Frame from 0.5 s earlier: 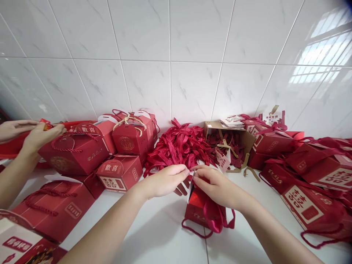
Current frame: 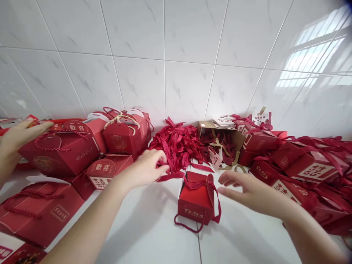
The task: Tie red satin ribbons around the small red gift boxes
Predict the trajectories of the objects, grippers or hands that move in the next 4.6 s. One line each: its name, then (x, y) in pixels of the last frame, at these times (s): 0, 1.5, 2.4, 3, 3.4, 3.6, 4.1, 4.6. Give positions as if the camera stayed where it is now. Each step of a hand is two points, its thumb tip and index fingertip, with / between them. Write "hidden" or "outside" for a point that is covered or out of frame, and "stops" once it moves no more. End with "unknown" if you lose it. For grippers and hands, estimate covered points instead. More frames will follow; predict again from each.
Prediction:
small red gift box with cord handles: (196, 198) (194, 198) (192, 198) stops
red satin ribbon: (198, 183) (194, 185) (192, 186) (189, 185) (190, 182) (190, 182) (193, 178) (193, 178)
left hand: (168, 166)/(164, 166) (180, 189)/(165, 180) (176, 184)/(161, 184) (169, 185)/(155, 184) (160, 194)/(158, 195) (155, 216)/(157, 220) (175, 170)/(180, 157) (174, 153)/(170, 163)
right hand: (221, 189)/(222, 188) (210, 182)/(218, 189) (212, 194)/(219, 201) (212, 189)/(222, 197) (218, 190)/(218, 193) (217, 223)/(206, 212) (221, 170)/(219, 162) (225, 164)/(225, 171)

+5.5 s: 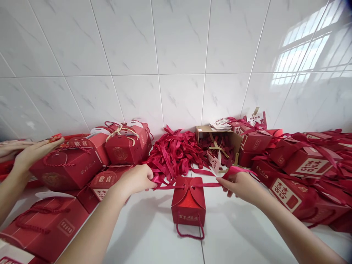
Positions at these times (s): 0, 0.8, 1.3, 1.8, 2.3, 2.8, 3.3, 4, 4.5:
small red gift box with cord handles: (189, 202) (189, 209) (188, 222) (187, 230) (188, 227) (188, 213) (189, 205) stops
red satin ribbon: (189, 186) (190, 183) (189, 186) (187, 143) (183, 158) (185, 169) (190, 188) (193, 192) (191, 191)
left hand: (155, 186)/(148, 188) (158, 146)/(161, 146) (177, 134)/(178, 134) (189, 139)/(181, 135) (182, 144)/(180, 140) (148, 158)/(153, 152) (166, 184)/(164, 184) (188, 193)/(185, 197) (183, 192)/(165, 195)
right hand: (217, 179)/(226, 192) (224, 139)/(217, 139) (208, 128)/(204, 133) (191, 144)/(188, 149) (195, 153)/(183, 154) (231, 161)/(234, 171) (229, 180)/(231, 183) (202, 189)/(214, 198) (206, 190)/(216, 195)

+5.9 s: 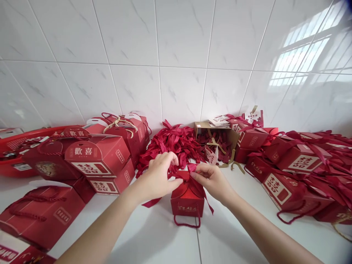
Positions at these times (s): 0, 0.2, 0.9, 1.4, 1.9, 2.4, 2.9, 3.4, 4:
small red gift box with cord handles: (188, 196) (188, 196) (186, 200) (185, 199) (189, 201) (190, 201) (192, 201) (191, 198) (188, 213)
red satin ribbon: (189, 175) (189, 176) (185, 175) (189, 164) (185, 166) (183, 172) (189, 176) (192, 174) (189, 190)
left hand: (181, 178)/(178, 169) (179, 175)/(172, 173) (188, 166)/(184, 176) (186, 163)/(189, 161) (190, 176)/(187, 165) (191, 178)/(186, 179) (189, 177)/(184, 174) (190, 180)/(191, 180) (183, 188)/(188, 189)
right hand: (190, 173)/(188, 177) (191, 175)/(188, 178) (188, 180)/(184, 181) (187, 169)/(187, 188) (192, 168)/(200, 170) (193, 174)/(189, 179) (192, 178)/(190, 184) (192, 175)/(191, 185) (197, 187)/(193, 184)

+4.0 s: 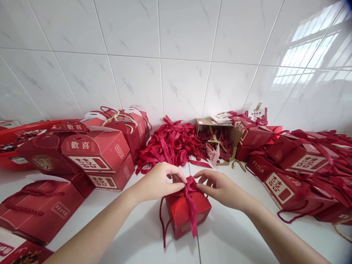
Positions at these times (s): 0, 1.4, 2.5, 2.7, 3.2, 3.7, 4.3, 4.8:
red satin ribbon: (189, 188) (186, 189) (184, 195) (184, 193) (191, 189) stops
left hand: (184, 185)/(188, 186) (182, 186)/(187, 186) (182, 189)/(179, 189) (184, 183)/(176, 188) (194, 182)/(182, 186) (195, 185)/(188, 190) (197, 188)/(188, 192) (196, 179)/(187, 187)
right hand: (198, 184)/(194, 182) (198, 189)/(189, 177) (199, 194)/(183, 203) (199, 191)/(189, 196) (198, 184)/(205, 178) (199, 184)/(207, 178) (206, 178)/(217, 172) (207, 176)/(217, 172)

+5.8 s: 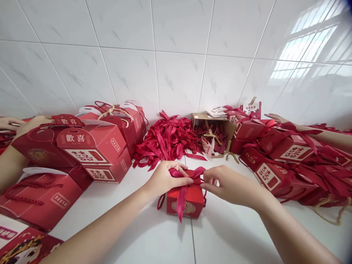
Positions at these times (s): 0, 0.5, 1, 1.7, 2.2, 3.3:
red satin ribbon: (189, 178) (188, 182) (187, 183) (181, 182) (186, 182) (187, 186)
left hand: (193, 180)/(189, 180) (192, 182)/(186, 182) (190, 184)/(185, 181) (187, 171)/(184, 177) (188, 178)/(184, 177) (189, 187)/(185, 180)
right hand: (204, 186)/(211, 193) (211, 202)/(220, 206) (204, 208)/(219, 212) (201, 177)/(183, 181) (200, 181)/(194, 171) (200, 185)/(213, 187)

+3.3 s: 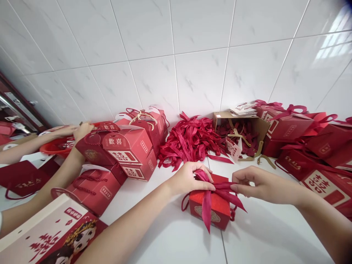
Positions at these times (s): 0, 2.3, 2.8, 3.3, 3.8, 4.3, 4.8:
small red gift box with cord handles: (210, 202) (301, 100) stops
red satin ribbon: (215, 188) (300, 88) stops
red and cream gift box with cartoon couple: (55, 235) hidden (44, 235) (61, 233) (206, 166) (210, 172) (187, 158)
right hand: (230, 189)/(246, 193) (200, 142)/(196, 136) (42, 260)/(25, 221) (73, 235)/(68, 216) (211, 158)/(216, 141) (214, 158)/(219, 158) (207, 174)/(204, 170)

